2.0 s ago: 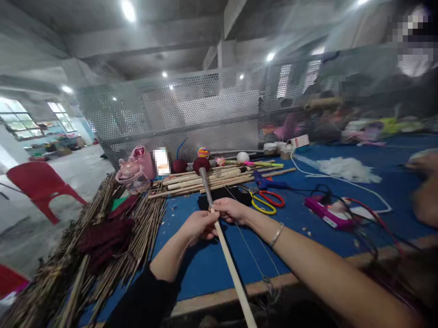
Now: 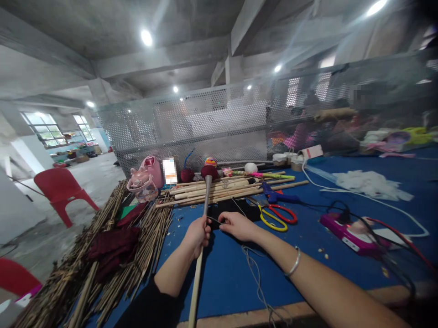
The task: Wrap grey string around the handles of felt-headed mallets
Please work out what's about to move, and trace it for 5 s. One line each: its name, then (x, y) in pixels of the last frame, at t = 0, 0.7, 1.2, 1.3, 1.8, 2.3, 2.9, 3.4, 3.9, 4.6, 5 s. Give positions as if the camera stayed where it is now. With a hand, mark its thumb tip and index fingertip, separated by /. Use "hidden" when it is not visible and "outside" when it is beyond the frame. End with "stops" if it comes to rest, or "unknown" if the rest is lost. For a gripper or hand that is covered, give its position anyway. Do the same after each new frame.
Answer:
wooden mallet with maroon felt head: (203, 241) (206, 241) (207, 241) (208, 241) (212, 239) (215, 243) (218, 243) (220, 244) (224, 242) (222, 242) (221, 239)
grey string: (251, 262) (253, 266) (254, 267) (254, 267) (253, 266) (254, 269) (253, 270) (253, 272) (253, 268) stops
left hand: (207, 213)/(210, 222) (213, 217)/(214, 226) (213, 220)/(215, 225) (212, 218)/(214, 225) (217, 222)/(214, 225) (218, 221)/(219, 224) (224, 224)/(219, 232) (226, 229)/(221, 236) stops
right hand: (220, 227)/(219, 225) (215, 223)/(214, 205) (214, 219)/(216, 223) (213, 220)/(217, 223) (215, 219)/(220, 221) (217, 220)/(221, 222) (217, 223)/(221, 223) stops

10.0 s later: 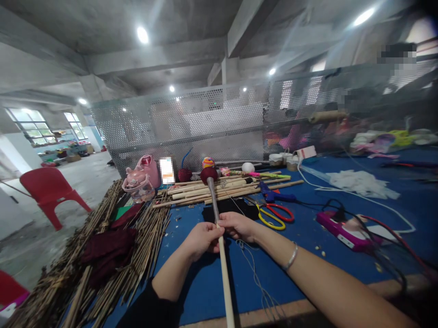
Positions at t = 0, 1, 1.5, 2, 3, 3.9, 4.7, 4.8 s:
wooden mallet with maroon felt head: (221, 239) (218, 245) (224, 247) (218, 247) (218, 243) (198, 228) stops
grey string: (251, 261) (251, 268) (252, 271) (251, 270) (251, 268) (220, 262) (230, 238) (225, 228)
left hand: (226, 228)/(221, 237) (225, 228)/(217, 237) (227, 230)/(220, 239) (225, 229)/(217, 239) (226, 229)/(225, 233) (199, 209)/(203, 219) stops
right hand: (217, 223)/(221, 225) (216, 220)/(219, 223) (214, 221)/(218, 225) (214, 221)/(218, 225) (214, 221)/(218, 225) (227, 243)/(239, 254) (212, 159)/(211, 164) (212, 150)/(211, 154)

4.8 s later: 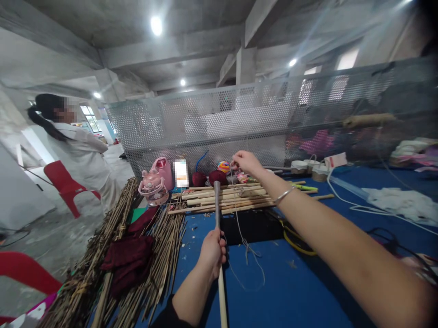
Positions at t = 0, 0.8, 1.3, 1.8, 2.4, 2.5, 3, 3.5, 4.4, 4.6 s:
wooden mallet with maroon felt head: (218, 243) (218, 244) (218, 250) (218, 252) (218, 253) (217, 251) (218, 237) (218, 247) stops
grey string: (246, 246) (284, 232) (293, 285) (250, 240) (235, 246) (234, 246) (245, 216) (245, 219) (263, 269) (263, 270)
right hand: (234, 159)/(232, 163) (382, 53)/(387, 64) (255, 224)/(256, 223) (236, 231)/(236, 228) (236, 230)/(235, 225) (237, 230)/(236, 226) (237, 234)/(235, 230) (237, 240)/(235, 234) (238, 237)/(235, 228) (237, 236)/(235, 228)

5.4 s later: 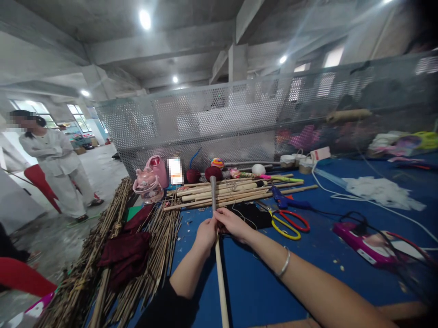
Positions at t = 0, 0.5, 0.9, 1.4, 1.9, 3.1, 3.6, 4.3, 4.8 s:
wooden mallet with maroon felt head: (217, 239) (217, 236) (219, 238) (222, 240) (222, 241) (230, 245) (229, 244) (224, 243) (225, 243)
grey string: (245, 220) (250, 247) (254, 252) stops
left hand: (218, 213)/(220, 226) (217, 213)/(218, 226) (229, 221)/(224, 230) (225, 226)/(223, 235) (224, 221)/(224, 232) (236, 234)/(228, 237) (233, 230)/(228, 236) (230, 228)/(227, 232) (232, 230)/(230, 237)
right hand: (213, 211)/(215, 217) (219, 217)/(222, 222) (222, 221)/(218, 221) (223, 219)/(225, 222) (222, 219)/(226, 221) (221, 221)/(225, 225) stops

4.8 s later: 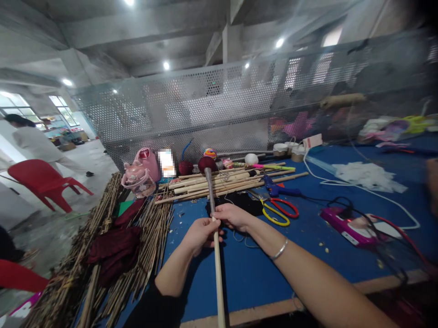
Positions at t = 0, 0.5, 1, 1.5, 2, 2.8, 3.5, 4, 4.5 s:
grey string: (244, 240) (244, 240) (244, 240) (246, 241) (245, 243) (245, 240) (250, 240) (250, 243) (254, 246)

